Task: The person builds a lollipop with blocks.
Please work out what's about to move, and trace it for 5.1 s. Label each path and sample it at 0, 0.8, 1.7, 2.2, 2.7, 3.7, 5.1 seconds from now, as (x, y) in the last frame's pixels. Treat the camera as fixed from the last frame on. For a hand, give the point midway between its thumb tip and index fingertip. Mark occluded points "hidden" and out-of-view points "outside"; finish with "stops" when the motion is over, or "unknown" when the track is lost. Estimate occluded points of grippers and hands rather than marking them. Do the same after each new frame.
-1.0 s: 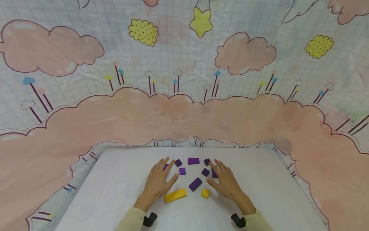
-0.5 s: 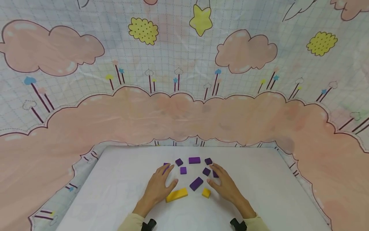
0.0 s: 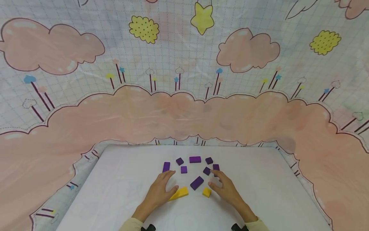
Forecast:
long yellow block: (179, 194) (178, 193) (177, 193) (177, 194) (178, 194) (181, 200) (187, 199)
small yellow cube: (207, 192) (206, 192) (207, 192) (207, 192) (205, 191) (199, 189) (194, 187)
left hand: (173, 179) (173, 188) (173, 194) (173, 195) (173, 196) (177, 203) (182, 204)
right hand: (205, 176) (204, 186) (204, 193) (204, 193) (203, 192) (197, 190) (191, 189)

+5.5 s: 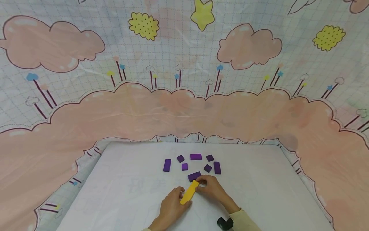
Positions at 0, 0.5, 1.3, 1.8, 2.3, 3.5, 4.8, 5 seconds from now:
long yellow block: (188, 195) (187, 197) (187, 198) (190, 198) (190, 199) (194, 199) stops
left hand: (184, 198) (181, 199) (182, 200) (185, 200) (188, 200) (192, 201) unknown
right hand: (192, 185) (192, 185) (192, 184) (192, 183) (192, 182) (192, 182) (196, 172) (195, 172)

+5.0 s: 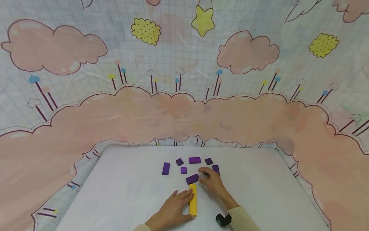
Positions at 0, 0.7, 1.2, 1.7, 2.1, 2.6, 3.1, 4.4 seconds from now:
right hand: (194, 175) (194, 176) (193, 178) (194, 179) (194, 180) stops

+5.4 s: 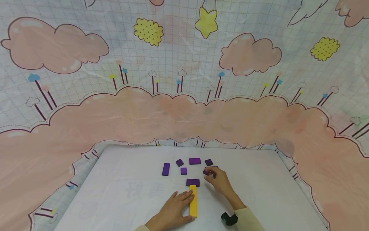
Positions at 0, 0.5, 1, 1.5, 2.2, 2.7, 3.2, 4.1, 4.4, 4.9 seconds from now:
dark purple cube: (206, 171) (206, 171) (206, 171) (207, 171) (208, 171) (207, 170) (205, 170) (197, 171) (195, 171) (192, 174)
right hand: (201, 173) (205, 170) (204, 171) (204, 171) (205, 171) (205, 171) (202, 170) (194, 171) (193, 171) (189, 173)

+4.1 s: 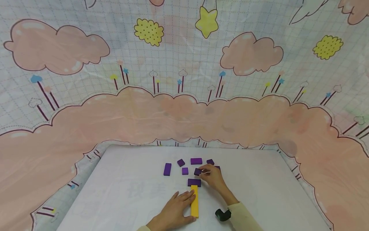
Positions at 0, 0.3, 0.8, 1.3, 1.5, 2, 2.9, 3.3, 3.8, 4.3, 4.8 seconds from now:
dark purple cube: (198, 172) (197, 173) (193, 176) (191, 176) stops
right hand: (196, 172) (194, 172) (190, 175) (189, 176) (189, 177) (189, 177) (191, 173) (191, 168) (185, 168) (182, 171) (181, 172)

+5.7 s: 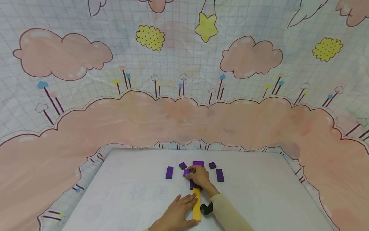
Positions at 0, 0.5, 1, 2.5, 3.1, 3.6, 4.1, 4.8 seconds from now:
light purple cube: (186, 173) (187, 171) (189, 170) (200, 176) stops
right hand: (183, 172) (183, 170) (185, 169) (196, 177) stops

